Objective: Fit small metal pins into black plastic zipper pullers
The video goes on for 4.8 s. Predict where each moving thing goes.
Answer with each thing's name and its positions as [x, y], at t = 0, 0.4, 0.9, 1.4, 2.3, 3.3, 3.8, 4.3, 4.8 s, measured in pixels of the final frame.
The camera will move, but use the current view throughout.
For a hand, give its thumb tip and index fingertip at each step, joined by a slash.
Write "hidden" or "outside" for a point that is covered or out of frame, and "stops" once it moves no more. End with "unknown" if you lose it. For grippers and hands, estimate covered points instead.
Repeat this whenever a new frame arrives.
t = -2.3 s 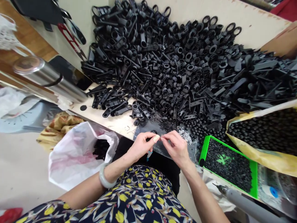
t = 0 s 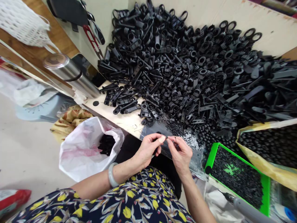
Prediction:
black plastic ring puller: [157, 140] [158, 138] [160, 142] [164, 143] [170, 133] [171, 132] [171, 136] [172, 145] [166, 139]
thin metal pin: [167, 138] [167, 140] [171, 141] [175, 137] [180, 138] [184, 140] stops
left hand: [167, 137]/[166, 140] [168, 140]/[167, 141] [171, 144]/[170, 143] [169, 152]/[170, 139] [171, 135]/[169, 135] [171, 134]/[171, 134] [171, 136]/[171, 136] [172, 141]/[170, 145] [166, 138]/[168, 139]
right hand: [169, 140]/[168, 140] [171, 142]/[168, 140] [174, 143]/[172, 143] [177, 142]/[175, 141] [183, 142]/[181, 142] [187, 144]/[184, 145] [187, 145]/[185, 145] [184, 144]/[182, 145] [187, 145]/[185, 146]

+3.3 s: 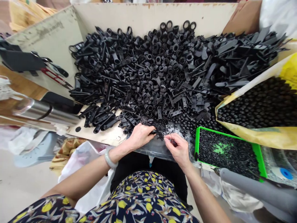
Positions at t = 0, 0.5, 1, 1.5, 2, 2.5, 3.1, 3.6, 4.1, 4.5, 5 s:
black plastic ring puller: [154, 132] [153, 135] [156, 144] [150, 139] [154, 135] [137, 142] [134, 145] [135, 146] [141, 148] [143, 150] [142, 150]
thin metal pin: [164, 136] [164, 136] [163, 137] [166, 138] [165, 137] [152, 140] [147, 142] [147, 144] [154, 138] [152, 144] [149, 146]
left hand: [154, 134]/[155, 134] [153, 136]/[154, 136] [154, 141]/[155, 145] [149, 140]/[152, 139] [153, 137]/[155, 137] [147, 141]/[147, 146] [144, 142]/[144, 147] [145, 143]/[144, 149] [147, 147]/[150, 143] [147, 151]/[152, 150] [147, 151]/[149, 151]
right hand: [166, 139]/[165, 140] [167, 139]/[165, 140] [164, 139]/[163, 140] [168, 139]/[167, 141] [166, 140]/[166, 141] [154, 142]/[152, 142] [150, 144]/[148, 144] [151, 146]/[148, 146] [156, 139]/[155, 140] [156, 146]/[152, 145] [153, 148]/[148, 146]

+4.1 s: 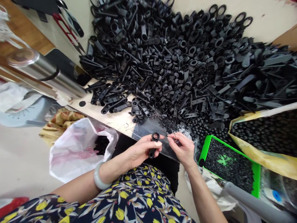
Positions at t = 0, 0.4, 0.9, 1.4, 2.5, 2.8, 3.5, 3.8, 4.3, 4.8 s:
black plastic ring puller: [154, 143] [156, 146] [156, 146] [154, 146] [154, 138] [152, 136] [152, 137] stops
thin metal pin: [167, 136] [164, 141] [161, 142] [158, 144] [157, 141] [157, 141] [157, 141] [155, 143] stops
left hand: [162, 144]/[163, 140] [162, 149]/[165, 147] [162, 148]/[161, 148] [160, 150]/[159, 149] [159, 142]/[159, 142] [158, 138]/[158, 140] [156, 140]/[156, 142] stops
right hand: [170, 137]/[168, 138] [167, 143]/[164, 142] [165, 145]/[160, 143] [163, 148]/[158, 145] [162, 149]/[156, 141] [165, 148]/[161, 137] [165, 149]/[158, 141] [167, 152]/[159, 142] [166, 154]/[158, 142] [165, 154]/[157, 142]

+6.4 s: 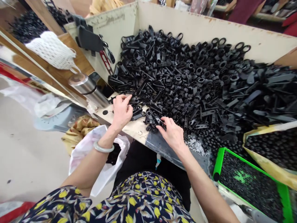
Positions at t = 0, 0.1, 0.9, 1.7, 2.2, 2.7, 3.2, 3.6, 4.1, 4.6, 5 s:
black plastic ring puller: [157, 120] [158, 120] [154, 138] [156, 139] [166, 142] [164, 139] [166, 139] [160, 138] [157, 141] [159, 143] [163, 145]
thin metal pin: hidden hidden [164, 129] [171, 135] [177, 135] [175, 133] [174, 139] [170, 140] [168, 144] [170, 146] [174, 148]
left hand: [131, 104]/[132, 95] [135, 107]/[134, 98] [159, 132]/[157, 131] [159, 142]/[160, 137] [162, 142]/[164, 142] [162, 140]/[164, 139] [162, 140]/[165, 141] [170, 141]/[168, 144] [168, 142]/[166, 146] [169, 144]/[168, 149] [176, 148]/[173, 151]
right hand: [159, 125]/[161, 119] [161, 123]/[162, 119] [167, 131]/[164, 128] [174, 139]/[171, 139] [179, 140]/[177, 140] [177, 138]/[176, 139] [176, 142]/[174, 142] [173, 143]/[172, 142] [172, 147]/[168, 145] [172, 150]/[170, 147] [177, 150]/[174, 151]

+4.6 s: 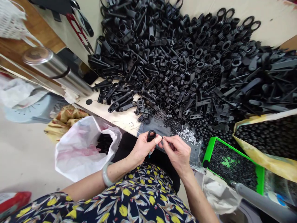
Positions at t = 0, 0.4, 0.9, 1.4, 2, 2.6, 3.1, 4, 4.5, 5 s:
black plastic ring puller: [151, 136] [156, 138] [157, 146] [157, 147] [157, 147] [158, 144] [157, 139] stops
thin metal pin: [162, 138] [167, 140] [169, 139] [164, 143] [162, 145] [161, 146] [160, 143] stops
left hand: [162, 136]/[160, 141] [169, 140]/[166, 143] [164, 155]/[169, 144] [164, 154]/[164, 146] [166, 154]/[165, 150] [166, 149]/[163, 150] [163, 143]/[162, 142] stops
right hand: [165, 141]/[163, 139] [170, 142]/[167, 143] [172, 141]/[170, 140] [167, 146]/[163, 144] [165, 149]/[161, 147] [165, 148]/[162, 148] [166, 151]/[159, 143] [170, 150]/[163, 141] stops

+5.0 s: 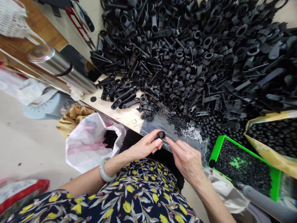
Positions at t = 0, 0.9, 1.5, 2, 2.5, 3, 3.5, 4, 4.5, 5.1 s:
black plastic ring puller: [160, 136] [156, 132] [120, 83] hidden hidden hidden hidden hidden hidden hidden
black plastic ring puller: hidden hidden [151, 93] [154, 124] [152, 134] [152, 135] [154, 139] [155, 145] [156, 132] [168, 131]
thin metal pin: hidden hidden hidden [161, 128] [166, 121] [170, 128] [169, 134] [161, 137] [183, 132] [173, 131]
left hand: [164, 139]/[166, 137] [152, 134]/[157, 127] [117, 89]/[121, 79] [156, 122]/[159, 121] [158, 133]/[160, 126] [160, 135]/[161, 132] [162, 139]/[161, 137] [164, 144]/[164, 145] [164, 138]/[162, 137] [166, 134]/[169, 135]
right hand: [174, 147]/[166, 139] [172, 151]/[162, 139] [154, 99]/[157, 96] [164, 130]/[164, 130] [170, 124]/[168, 122] [173, 130]/[171, 130] [170, 134]/[169, 131] [165, 141]/[160, 135] [186, 138]/[182, 134] [176, 134]/[174, 132]

